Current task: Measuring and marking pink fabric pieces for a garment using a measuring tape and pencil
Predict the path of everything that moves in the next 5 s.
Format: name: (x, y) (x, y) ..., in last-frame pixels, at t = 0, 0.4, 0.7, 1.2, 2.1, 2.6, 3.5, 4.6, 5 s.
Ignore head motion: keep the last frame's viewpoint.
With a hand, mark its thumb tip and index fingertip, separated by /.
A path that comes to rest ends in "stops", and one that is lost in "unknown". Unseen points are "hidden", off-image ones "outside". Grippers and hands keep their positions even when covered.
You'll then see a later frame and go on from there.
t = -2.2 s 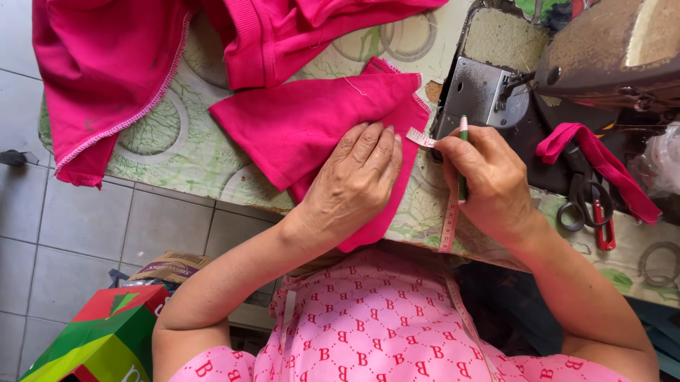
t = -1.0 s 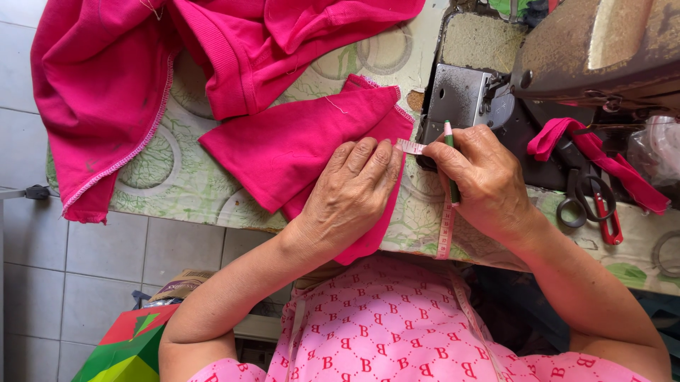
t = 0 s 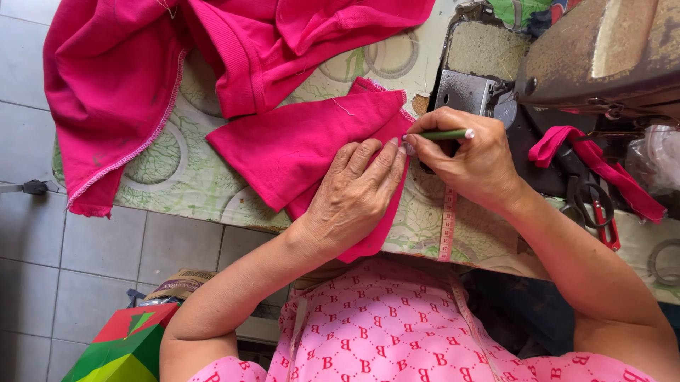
green marking pencil: (439, 135) (446, 168) (452, 138) (445, 122) (459, 175) (519, 178) (521, 221) (553, 228) (531, 224)
pink measuring tape: (447, 215) (446, 219) (447, 213) (446, 212) (453, 228) (476, 225) (498, 250) (524, 258) (511, 262)
pink sleeve piece with loose thread: (297, 140) (297, 140) (297, 140) (297, 140) (297, 140) (307, 144) hidden (394, 136) (386, 138)
pink hemmed sleeve piece: (379, 196) (379, 196) (379, 196) (379, 196) (379, 196) (379, 196) (354, 174) (295, 158) (295, 158)
left hand: (389, 172)/(404, 151) (390, 172)/(405, 153) (392, 172)/(405, 153) (393, 173)/(407, 150) (273, 139)/(269, 119) (264, 148)/(245, 150) (348, 239)/(374, 216) (436, 95)/(432, 43) (422, 248)/(409, 211)
right hand: (411, 134)/(411, 131) (426, 161)/(420, 151) (428, 140)/(425, 129) (417, 124)/(419, 119) (447, 165)/(439, 161) (492, 170)/(486, 163) (493, 213)/(487, 211) (522, 216)/(517, 213) (501, 211)/(498, 206)

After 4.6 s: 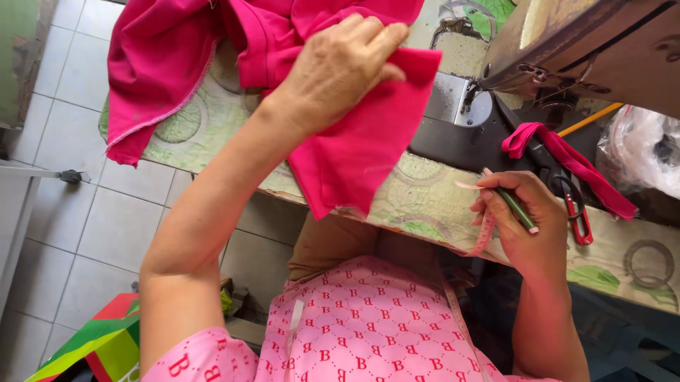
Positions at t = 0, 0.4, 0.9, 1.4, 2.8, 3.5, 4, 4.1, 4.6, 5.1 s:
green marking pencil: (511, 201) (491, 196) (418, 214) (414, 220) (410, 191) (418, 216) (429, 201) (420, 204) (411, 208) (416, 199)
pink measuring tape: (486, 228) (474, 231) (382, 198) (381, 202) (380, 198) (383, 201) (398, 181) (390, 183) stops
pink sleeve piece with loose thread: (377, 117) (370, 117) (367, 125) (367, 125) (367, 125) (367, 125) (359, 130) stops
left hand: (406, 74)/(401, 28) (393, 210)/(384, 178) (371, 229)/(368, 204) (361, 233)/(373, 213) (367, 228)/(376, 206) (370, 218)/(378, 204) (359, 198)/(373, 181) (360, 202)/(371, 184) (366, 205)/(377, 187) (367, 205)/(378, 189)
right hand: (485, 190)/(480, 187) (467, 186)/(463, 179) (404, 202)/(393, 196) (408, 210)/(398, 206) (382, 191)/(383, 187) (401, 213)/(395, 201) (416, 188)/(408, 184) (407, 191)/(397, 186) (408, 195)/(395, 193) (396, 192)/(390, 176)

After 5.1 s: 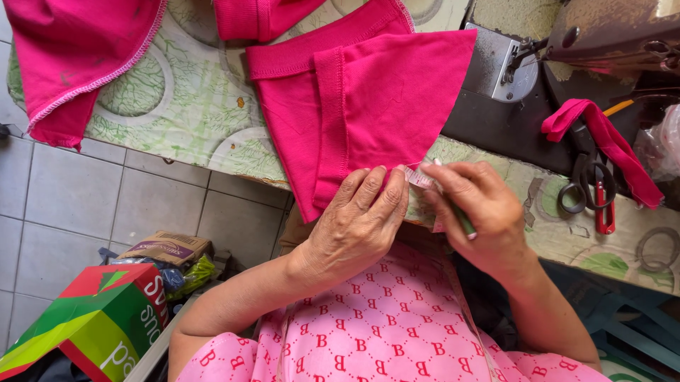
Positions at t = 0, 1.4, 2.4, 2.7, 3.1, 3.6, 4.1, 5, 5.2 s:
green marking pencil: (455, 199) (474, 200) (442, 214) (442, 213) (477, 202) (481, 156) (456, 168) (474, 204) (511, 195)
pink measuring tape: (421, 179) (446, 190) (421, 178) (420, 177) (435, 189) (430, 186) (426, 185) (439, 178) (479, 206)
pink sleeve piece with loose thread: (386, 104) (387, 102) (376, 125) stops
left hand: (396, 205)/(408, 184) (408, 173)/(420, 161) (404, 201)/(416, 182) (403, 200)/(415, 183) (403, 200)/(414, 181) (405, 201)/(415, 180) (403, 201)/(413, 181) (413, 167)/(421, 160) (410, 167)/(429, 151)
right hand: (428, 188)/(424, 169) (457, 186)/(454, 170) (440, 191)/(428, 183) (441, 191)/(429, 184) (453, 180)/(446, 157) (437, 156)/(440, 145) (421, 160)/(420, 154) (455, 186)/(451, 178) (496, 168)/(494, 164)

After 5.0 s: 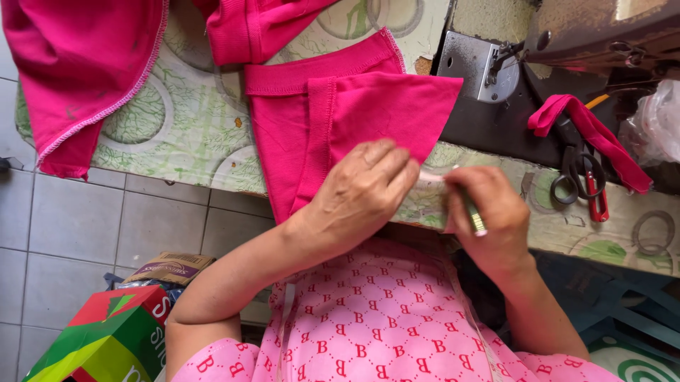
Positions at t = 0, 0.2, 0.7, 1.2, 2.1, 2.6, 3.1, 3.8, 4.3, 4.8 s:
green marking pencil: (469, 202) (504, 190) (448, 214) (455, 216) (492, 199) (466, 170) (474, 173) (510, 200) (472, 219) (472, 223)
pink measuring tape: (433, 178) (474, 203) (422, 178) (431, 180) (446, 191) (439, 189) (440, 191) (473, 169) (445, 186) (448, 189)
pink sleeve piece with loose thread: (369, 127) (370, 131) (362, 150) (361, 149) (361, 149) (361, 149) (361, 149) (365, 148) (364, 160) (365, 159)
left hand: (407, 171)/(415, 163) (404, 171)/(421, 153) (403, 210)/(414, 190) (412, 201)/(423, 184) (412, 206)/(422, 187) (413, 206)/(424, 187) (413, 207)/(424, 188) (429, 184)/(437, 172) (430, 207)/(438, 192) (429, 208)/(439, 187)
right hand: (449, 185)/(445, 178) (487, 165)/(484, 162) (441, 190)/(434, 186) (451, 191)/(441, 189) (466, 176)/(457, 165) (436, 168)/(439, 160) (444, 164)/(445, 160) (491, 175)/(492, 173) (463, 197)/(457, 194) (463, 199)/(456, 196)

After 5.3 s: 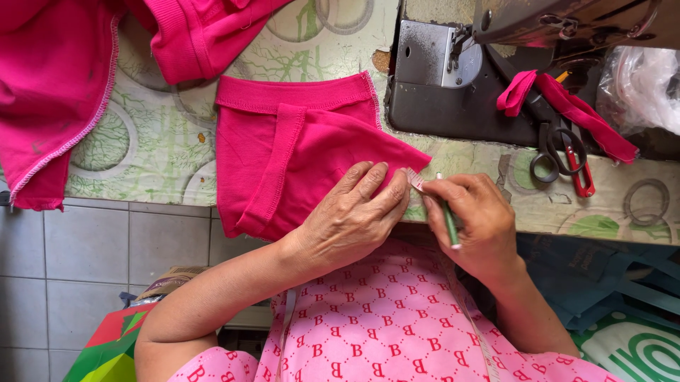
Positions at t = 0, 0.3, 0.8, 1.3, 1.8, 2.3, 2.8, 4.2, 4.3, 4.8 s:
green marking pencil: (447, 212) (468, 188) (448, 173) (452, 202) (473, 185) (458, 190) (454, 195) (482, 168) (468, 157) (458, 162)
pink measuring tape: (416, 183) (429, 193) (424, 190) (422, 187) (436, 160) (429, 163) (426, 166) (452, 193) (452, 203) (452, 213)
left hand: (400, 205)/(409, 187) (400, 205)/(411, 186) (399, 206)/(413, 186) (403, 200)/(414, 186) (407, 204)/(418, 170) (408, 198)/(423, 165) (412, 203)/(421, 165) stops
right hand: (429, 193)/(424, 185) (439, 181)/(437, 166) (418, 166)/(420, 160) (427, 198)/(429, 180) (459, 165)/(453, 162) (454, 175)/(442, 170) (450, 179)/(440, 172) (447, 169)/(445, 155) (435, 157)/(435, 148) (429, 156)/(429, 149)

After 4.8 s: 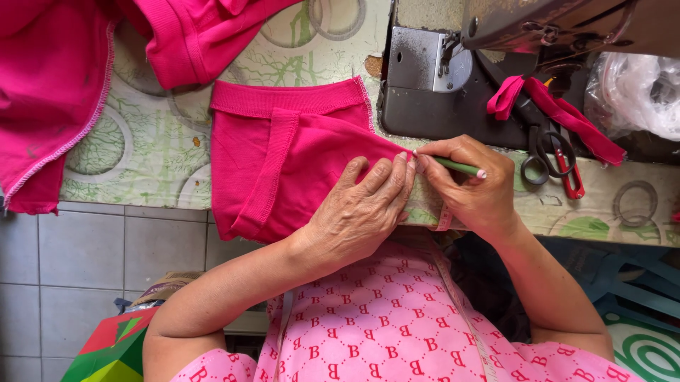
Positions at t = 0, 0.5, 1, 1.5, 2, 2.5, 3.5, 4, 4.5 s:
green marking pencil: (450, 164) (470, 203) (573, 71) (567, 77) (561, 83) (561, 83) (561, 83) (561, 83) hidden
pink measuring tape: (445, 214) (431, 186) hidden hidden hidden hidden hidden hidden hidden
pink sleeve piece with loose thread: (314, 162) (314, 162) (314, 162) (314, 162) (327, 160) (295, 182) (301, 155) (479, 218) (528, 199)
pink hemmed sleeve piece: (245, 136) (245, 136) (245, 136) (245, 136) (245, 136) (295, 124) (316, 121) (503, 188) (551, 164)
large pink garment: (62, 66) (62, 66) (62, 66) (62, 66) (62, 66) (62, 66) (62, 66) (62, 66) outside
left hand: (407, 206)/(415, 167) (402, 239)/(420, 189) outside (283, 365)/(336, 303) outside (298, 240)/(279, 176) (311, 135)/(306, 101) (467, 198)/(480, 143) (248, 13)/outside
right hand: (422, 158)/(422, 152) (452, 191)/(442, 186) (558, 100)/(578, 76) (554, 88)/(566, 74) (293, 245)/(256, 234) (305, 236)/(294, 182) (428, 175)/(428, 132) (524, 231)/(547, 172) unknown

